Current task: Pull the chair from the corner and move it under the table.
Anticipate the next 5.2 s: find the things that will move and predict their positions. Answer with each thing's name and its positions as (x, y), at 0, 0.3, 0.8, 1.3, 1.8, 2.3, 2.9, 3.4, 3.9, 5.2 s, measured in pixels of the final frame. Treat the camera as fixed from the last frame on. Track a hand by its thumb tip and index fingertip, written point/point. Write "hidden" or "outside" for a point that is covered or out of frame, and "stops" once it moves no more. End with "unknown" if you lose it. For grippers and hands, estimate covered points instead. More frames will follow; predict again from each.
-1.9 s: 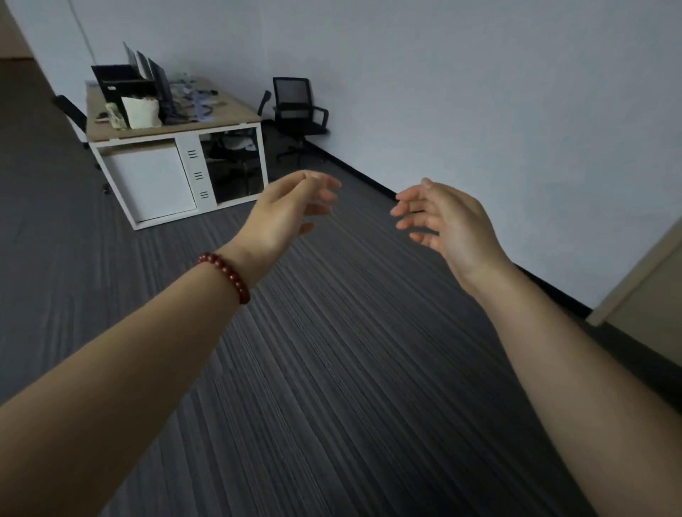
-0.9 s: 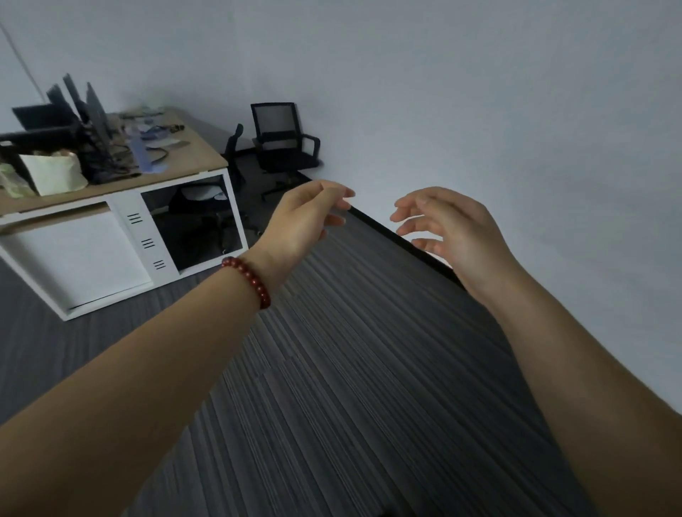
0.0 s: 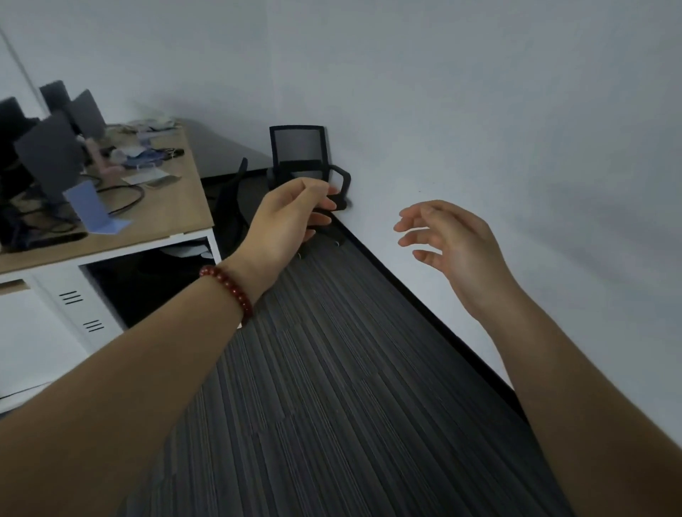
left hand: (327, 185)/(342, 188) (353, 131)/(363, 134) (352, 103)/(358, 105) (336, 90)/(341, 92) (321, 86)/(324, 88) (302, 87)/(305, 86) (294, 92)/(296, 90) (294, 95)/(295, 93) (295, 98)/(296, 96) (296, 129)/(298, 124)
right hand: (421, 211)/(401, 219) (400, 145)/(390, 148) (381, 109)/(375, 110) (357, 91)/(352, 92) (339, 87)/(335, 88) (318, 89)/(315, 90) (305, 97)/(302, 97) (304, 110)/(301, 112) (303, 122)/(302, 122) (309, 126)/(313, 129)

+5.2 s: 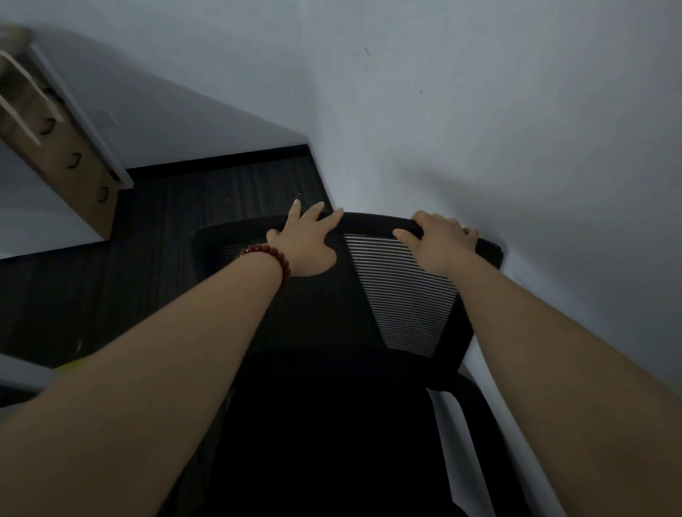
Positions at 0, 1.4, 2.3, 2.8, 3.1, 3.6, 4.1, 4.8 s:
black mesh-back office chair: (343, 384) (362, 408) (336, 409) (334, 434) (332, 444) (337, 495) (322, 515) (318, 495)
left hand: (326, 253)/(341, 205) (526, 311)/(447, 265) (626, 414)/(549, 350) outside outside outside outside outside
right hand: (396, 225)/(411, 226) (527, 341)/(545, 347) (635, 471)/(648, 476) outside outside outside unknown

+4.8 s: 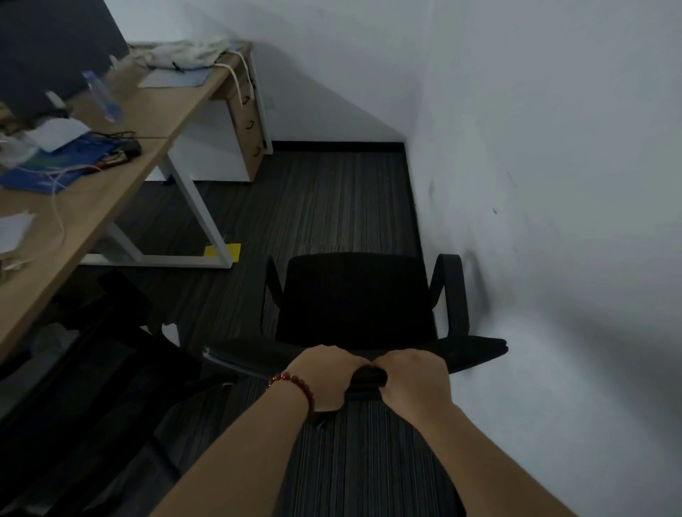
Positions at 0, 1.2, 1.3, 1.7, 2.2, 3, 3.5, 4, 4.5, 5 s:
black mesh-back office chair: (357, 325) (317, 219) (307, 208) (286, 180) (281, 156) (278, 110) (286, 97) (293, 92) (289, 89) (279, 88)
left hand: (346, 384)/(377, 362) (313, 243)/(326, 237) (306, 233)/(318, 226) (283, 202)/(295, 198) (278, 176)/(288, 173) (285, 122)/(291, 120) (296, 107)/(300, 105) (304, 99)/(307, 97) (299, 96)/(300, 93) (285, 97)/(286, 95)
right hand: (378, 370)/(371, 370) (331, 232)/(332, 238) (323, 220)/(323, 225) (298, 189)/(301, 196) (291, 163)/(293, 169) (300, 124)/(299, 121) (308, 106)/(306, 104) (315, 103)/(313, 99) (310, 99)/(306, 95) (298, 100)/(295, 95)

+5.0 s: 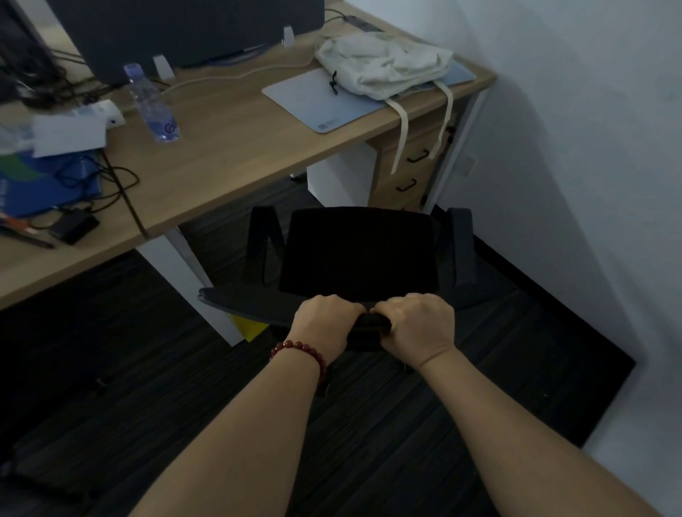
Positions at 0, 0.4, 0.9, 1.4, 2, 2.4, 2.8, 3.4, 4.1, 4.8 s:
black mesh-back office chair: (359, 284) (338, 257) (297, 209) (280, 208) (275, 213) (277, 214) (293, 222) (329, 210) (348, 207) (342, 189)
left hand: (347, 320)/(364, 305) (330, 288)/(344, 275) (285, 237)/(295, 228) (272, 235)/(287, 223) (266, 241)/(280, 229) (266, 242)/(282, 230) (278, 251)/(293, 237) (344, 230)/(350, 218) (363, 236)/(369, 203) (343, 210)/(352, 184)
right hand: (380, 334)/(378, 325) (359, 300)/(359, 293) (304, 255)/(305, 245) (295, 242)/(293, 233) (292, 258)/(288, 249) (291, 264)/(288, 253) (306, 275)/(304, 263) (369, 238)/(360, 230) (403, 228)/(387, 216) (383, 185)/(369, 185)

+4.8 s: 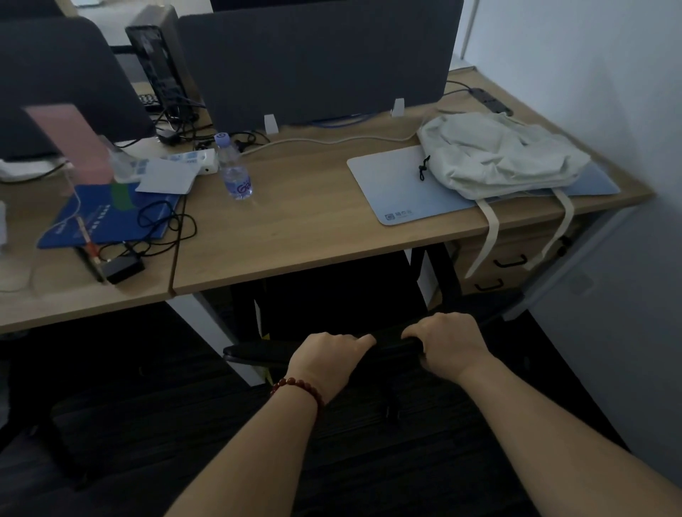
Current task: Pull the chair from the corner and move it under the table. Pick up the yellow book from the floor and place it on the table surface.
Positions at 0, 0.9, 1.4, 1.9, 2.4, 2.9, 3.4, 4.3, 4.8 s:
black mesh-back office chair: (357, 325) (373, 315) (371, 308) (370, 309) (368, 311) (364, 309) (363, 309) (364, 307) (359, 309)
left hand: (348, 352)/(373, 321) (374, 320)/(396, 288) (365, 297)/(385, 271) (372, 302)/(386, 273) (358, 300)/(372, 280) (353, 300)/(369, 280) (348, 299)/(366, 279) (388, 304)/(365, 269) (345, 298)/(321, 273)
right hand: (409, 339)/(394, 328) (429, 301)/(410, 283) (422, 275)/(409, 277) (420, 285)/(406, 273) (420, 285)/(419, 289) (414, 293)/(402, 278) (419, 288)/(410, 272) (395, 303)/(388, 281) (360, 300)/(355, 284)

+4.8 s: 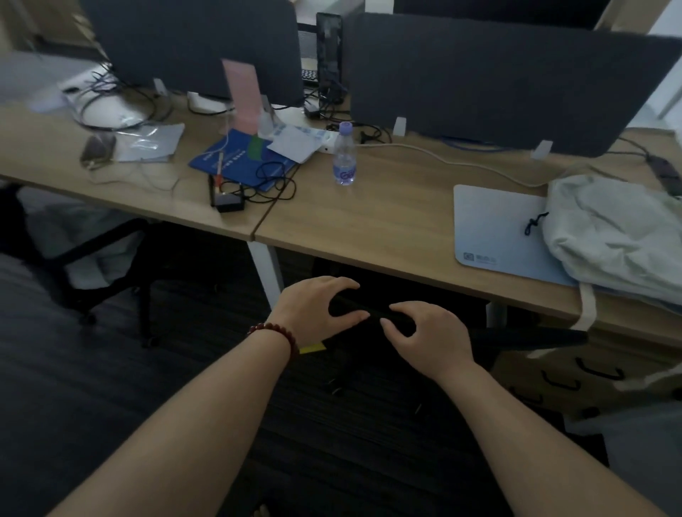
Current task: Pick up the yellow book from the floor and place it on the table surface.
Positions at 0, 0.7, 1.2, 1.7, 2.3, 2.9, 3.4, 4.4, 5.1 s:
yellow book: (311, 348) (311, 348) (311, 348) (311, 348) (311, 348) (311, 348) (309, 331) stops
left hand: (367, 309)/(361, 277) (191, 268)/(195, 250) (181, 259)/(190, 245) (234, 297)/(238, 281) (285, 338)/(287, 325) (299, 334)/(304, 327) (308, 340)/(307, 333) (310, 344)/(306, 340) (310, 337)/(308, 332)
right hand: (382, 318)/(388, 301) (215, 273)/(215, 262) (216, 276)/(226, 267) (262, 302)/(268, 295) (298, 334)/(303, 330) (311, 334)/(313, 330) (318, 334)/(320, 331) (326, 339)/(329, 341) (324, 329)/(323, 324)

